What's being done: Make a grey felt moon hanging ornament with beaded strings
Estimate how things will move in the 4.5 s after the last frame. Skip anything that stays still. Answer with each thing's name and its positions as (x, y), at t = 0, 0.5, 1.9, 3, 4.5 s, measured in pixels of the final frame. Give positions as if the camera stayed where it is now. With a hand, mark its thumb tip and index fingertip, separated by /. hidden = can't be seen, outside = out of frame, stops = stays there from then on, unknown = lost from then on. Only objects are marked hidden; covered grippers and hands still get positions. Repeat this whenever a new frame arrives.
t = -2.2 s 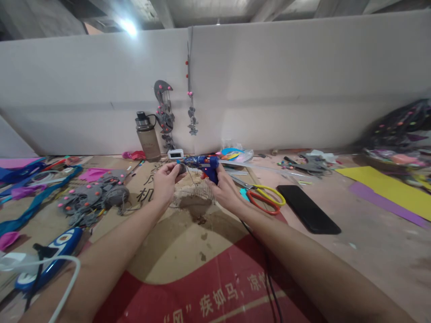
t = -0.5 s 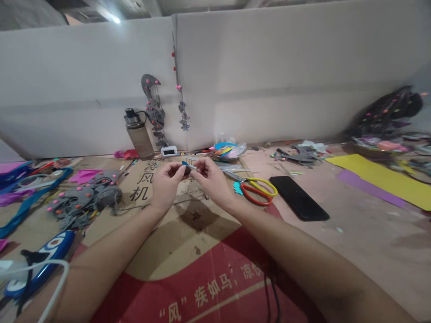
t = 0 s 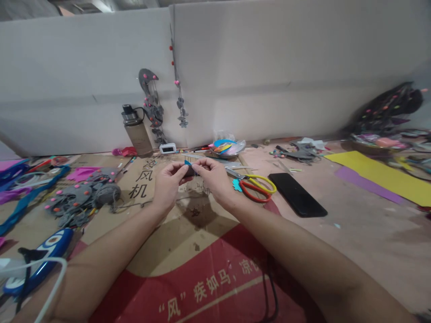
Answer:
grey yarn-wrapped crescent moon: (189, 170) (191, 174) (193, 180) (190, 181) (188, 175)
grey yarn strand: (183, 199) (186, 201) (140, 205) stops
left hand: (188, 166)/(187, 166) (190, 170)/(191, 169) (195, 174)/(193, 176) (192, 174)/(192, 176) (198, 177)/(193, 170)
right hand: (194, 165)/(193, 168) (195, 170)/(196, 172) (197, 176)/(200, 179) (195, 177)/(196, 178) (198, 176)/(194, 175)

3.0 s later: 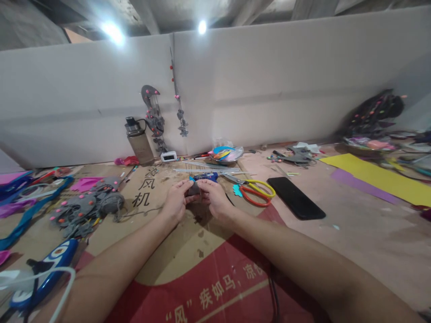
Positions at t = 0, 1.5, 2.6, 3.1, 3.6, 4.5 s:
blue hot glue gun: (207, 177) (207, 177) (207, 177) (207, 177) (207, 180) (198, 166)
grey yarn-wrapped crescent moon: (193, 188) (190, 182) (197, 186) (179, 177) (176, 177) (174, 176)
grey yarn strand: (145, 212) (147, 210) (148, 211) (184, 201) (180, 206) (177, 207)
left hand: (194, 181)/(194, 183) (200, 184)/(195, 177) (199, 182)/(199, 181) (179, 170)/(180, 170) (175, 169)/(176, 169) (174, 170)/(176, 172)
right hand: (198, 184)/(199, 185) (200, 183)/(196, 182) (201, 180)/(200, 183) (196, 182)/(195, 187) (213, 187)/(214, 186) (200, 181)/(196, 172)

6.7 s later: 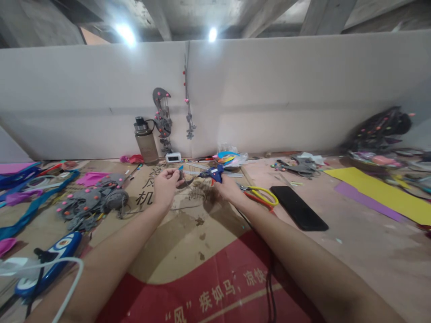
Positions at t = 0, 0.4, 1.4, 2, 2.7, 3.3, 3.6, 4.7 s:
blue hot glue gun: (213, 173) (209, 179) (225, 180) stops
grey yarn-wrapped crescent moon: (181, 175) (180, 176) (198, 181) (200, 184) (197, 182) (197, 185) (201, 188) (172, 159)
grey yarn strand: (182, 207) (188, 206) (193, 206) (194, 206) (148, 211) (187, 210) (192, 207) (152, 223)
left hand: (180, 170)/(179, 171) (186, 174)/(186, 171) (199, 177)/(196, 178) (200, 180)/(197, 179) (201, 183)/(197, 179) (200, 178)/(196, 176) (201, 178)/(199, 178) (155, 153)/(153, 154)
right hand: (216, 182)/(214, 181) (206, 180)/(209, 176) (204, 176)/(202, 178) (206, 177)/(206, 183) (202, 178)/(201, 181) (200, 176)/(198, 177) (200, 175)/(200, 178) (174, 229)/(168, 232)

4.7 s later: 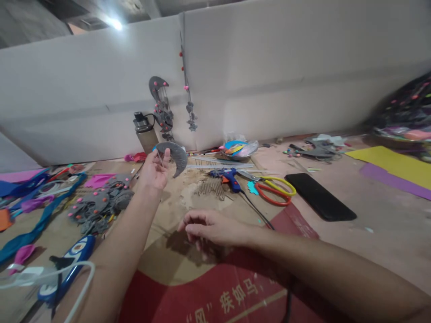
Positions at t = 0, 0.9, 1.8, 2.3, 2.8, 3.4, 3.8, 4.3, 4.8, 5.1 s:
grey yarn-wrapped crescent moon: (176, 154) (158, 154) (210, 182) stops
grey yarn strand: (162, 224) (178, 240) (198, 229) stops
left hand: (156, 149)/(155, 150) (148, 145)/(146, 150) (211, 175)/(208, 178) (206, 175)/(207, 178) stops
right hand: (185, 229)/(180, 233) (216, 206)/(228, 211) (217, 176)/(216, 171) (213, 180)/(211, 173) (213, 181)/(211, 177) stops

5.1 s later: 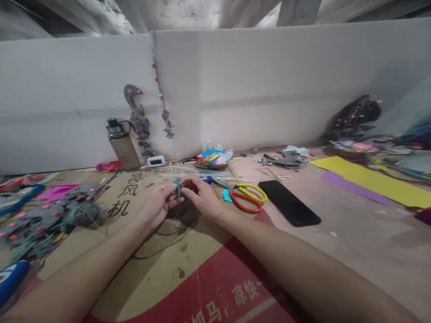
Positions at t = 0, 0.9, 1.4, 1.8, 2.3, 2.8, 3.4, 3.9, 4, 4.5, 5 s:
blue hot glue gun: (208, 180) (208, 180) (208, 180) (208, 180) (199, 184) (203, 165) (181, 178) (179, 180) (180, 180) (181, 181) (196, 176)
grey yarn-wrapped crescent moon: (178, 190) (177, 191) (178, 190) (179, 192) (174, 189) (172, 186) (162, 186) (160, 184) (160, 184) (160, 184) (167, 184)
left hand: (176, 186)/(178, 188) (177, 186)/(177, 188) (178, 185)/(177, 186) (179, 186)/(177, 187) (174, 184)/(173, 185) (172, 183)/(169, 182) (161, 179)/(158, 178) (162, 180)/(159, 180) (162, 180)/(160, 180) (161, 179)/(158, 179) (165, 180)/(162, 180)
right hand: (182, 190)/(180, 186) (183, 191)/(180, 187) (186, 181)/(185, 183) (185, 182)/(187, 187) (202, 192)/(206, 186) (201, 178)/(199, 171) (181, 189)/(180, 183) (181, 192)/(179, 185) (181, 192)/(179, 185) (182, 191)/(179, 181) (194, 183)/(195, 183)

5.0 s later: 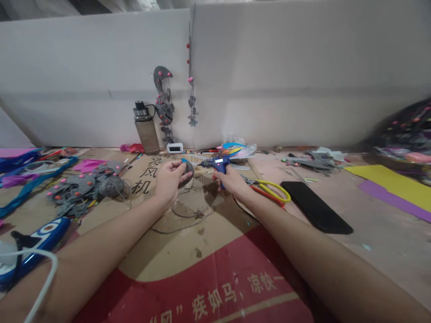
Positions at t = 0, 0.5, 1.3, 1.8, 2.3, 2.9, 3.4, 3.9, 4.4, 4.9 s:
blue hot glue gun: (218, 164) (223, 167) (234, 173) stops
grey yarn-wrapped crescent moon: (189, 168) (197, 169) (200, 175) (202, 176) stops
left hand: (187, 163)/(184, 163) (196, 168)/(195, 166) (202, 171)/(197, 170) stops
right hand: (214, 171)/(214, 172) (200, 174)/(207, 168) (206, 170)/(205, 173) (206, 170)/(204, 172) (205, 171)/(204, 174) (206, 170)/(205, 174) (204, 172)/(203, 175) (203, 172)/(203, 176) (203, 173)/(203, 177) (207, 171)/(208, 175)

